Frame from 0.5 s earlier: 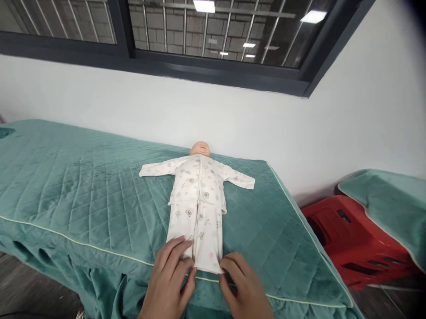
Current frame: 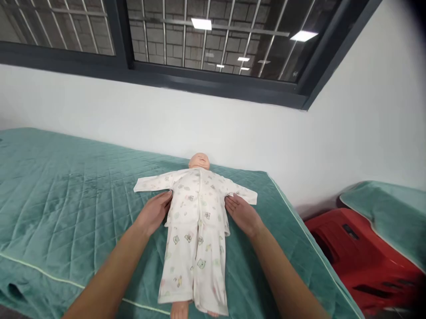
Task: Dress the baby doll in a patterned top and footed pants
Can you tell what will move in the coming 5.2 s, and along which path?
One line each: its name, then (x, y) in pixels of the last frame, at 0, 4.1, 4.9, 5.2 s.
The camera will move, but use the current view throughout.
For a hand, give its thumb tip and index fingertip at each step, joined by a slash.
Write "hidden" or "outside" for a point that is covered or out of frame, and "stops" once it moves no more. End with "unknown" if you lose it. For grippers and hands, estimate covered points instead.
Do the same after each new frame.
white patterned baby top: (198, 195) (198, 195) (207, 189) (206, 189)

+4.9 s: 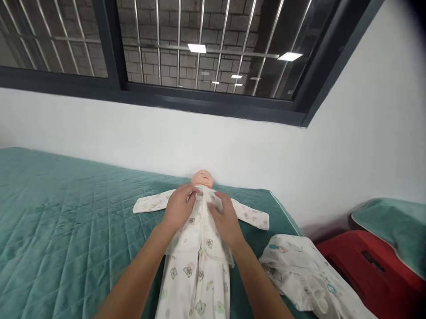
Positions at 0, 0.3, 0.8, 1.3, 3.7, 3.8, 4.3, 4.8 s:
white patterned baby top: (202, 220) (200, 213) (200, 212) (200, 213) (206, 199) (202, 215) (198, 220) (198, 215)
left hand: (194, 194)/(201, 194) (200, 193)/(205, 189) (200, 193)/(205, 189) (199, 191)/(203, 191) (204, 202)/(202, 205) (205, 199)/(202, 207) (199, 225)/(203, 222) (201, 220)/(201, 221)
right hand: (212, 203)/(213, 194) (206, 195)/(207, 188) (206, 195)/(205, 192) (205, 195)/(205, 190) (202, 195)/(196, 193) (206, 197)/(201, 196) (205, 218)/(212, 200) (203, 219)/(207, 202)

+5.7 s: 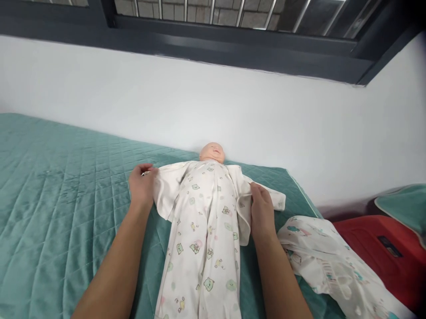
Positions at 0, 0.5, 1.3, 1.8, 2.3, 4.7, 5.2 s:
white patterned baby top: (238, 193) (237, 182) (233, 179) (243, 203) (243, 202) (251, 197) (254, 200)
left hand: (159, 171)/(155, 166) (185, 172)/(186, 166) (165, 167)/(167, 162) (177, 170)/(180, 162) (169, 172)/(176, 163) (162, 174)/(163, 163) (162, 186)/(168, 172)
right hand: (251, 185)/(250, 184) (240, 186)/(236, 180) (239, 189)/(236, 175) (235, 183)/(236, 174) unknown

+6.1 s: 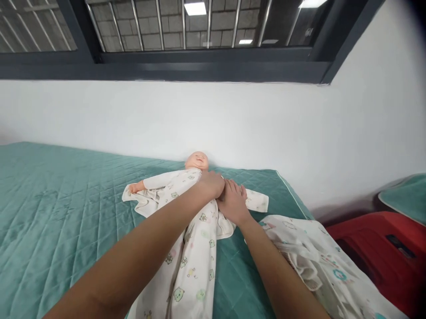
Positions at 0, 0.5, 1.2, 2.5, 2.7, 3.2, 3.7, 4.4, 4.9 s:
baby doll with white cloth body: (184, 191) (184, 191) (176, 183) (177, 199) stops
white patterned baby top: (225, 223) (226, 214) (224, 207) (231, 209) stops
white patterned baby pants: (187, 257) (187, 257) (187, 257) (178, 232) (177, 231) (174, 237) (172, 250) (172, 268) (171, 275)
left hand: (219, 195)/(221, 187) (217, 193)/(222, 188) (213, 180)/(216, 179) (164, 186)/(162, 178) (173, 173)/(174, 168) (172, 180)/(175, 181) (169, 184)/(169, 189) (161, 223)/(155, 216) (156, 221)/(155, 220)
right hand: (218, 197)/(221, 180) (235, 190)/(228, 181) (243, 190)/(236, 181) (202, 190)/(202, 186) (203, 189)/(205, 181) (180, 185)/(185, 172) (181, 191)/(188, 192) (184, 201)/(193, 205) (189, 229)/(198, 236)

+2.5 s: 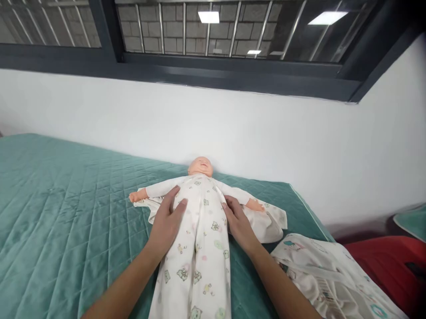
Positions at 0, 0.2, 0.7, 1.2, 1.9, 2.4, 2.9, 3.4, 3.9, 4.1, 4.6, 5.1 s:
white patterned baby pants: (197, 248) (196, 247) (193, 254) (192, 270) (191, 290) (190, 299) (189, 286) (188, 294) (189, 278) (191, 270) (192, 278) (186, 294)
left hand: (184, 197)/(180, 187) (193, 182)/(191, 176) (192, 191)/(193, 191) (189, 194)/(187, 200) (180, 238)/(173, 228) (174, 235)/(172, 233) (178, 232)/(177, 231) (179, 274)/(173, 241) (185, 249)/(181, 229) (186, 234)/(181, 227) (177, 291)/(175, 271) (166, 295)/(171, 272)
right hand: (222, 203)/(220, 198) (224, 202)/(224, 193) (200, 196)/(203, 182) (201, 203)/(208, 205) (204, 215)/(213, 219) (212, 248)/(221, 256) (214, 240)/(221, 248) (211, 253)/(216, 264) (199, 271)/(208, 260) (202, 253)/(208, 246) (203, 254)/(207, 261) outside/(196, 310)

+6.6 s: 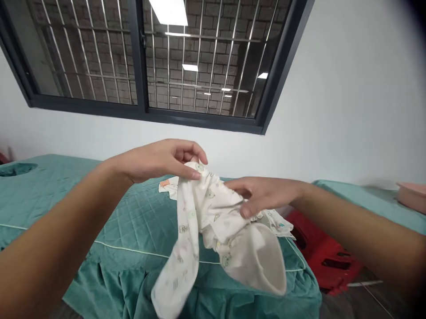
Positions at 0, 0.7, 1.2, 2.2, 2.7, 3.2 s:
baby doll with white cloth body: (164, 185) (164, 185) (186, 185) (197, 185) (178, 178) (144, 177)
white patterned baby pants: (210, 222) (202, 210) (183, 219) (170, 231) stops
left hand: (200, 175)/(205, 166) (186, 180)/(161, 176) (190, 150)/(179, 163) (193, 185)/(190, 188) (171, 172)/(177, 179) (137, 175)/(140, 185)
right hand: (231, 186)/(225, 188) (234, 179)/(247, 180) (202, 167)/(199, 185) (204, 170)/(211, 167) (185, 161)/(188, 166) unknown

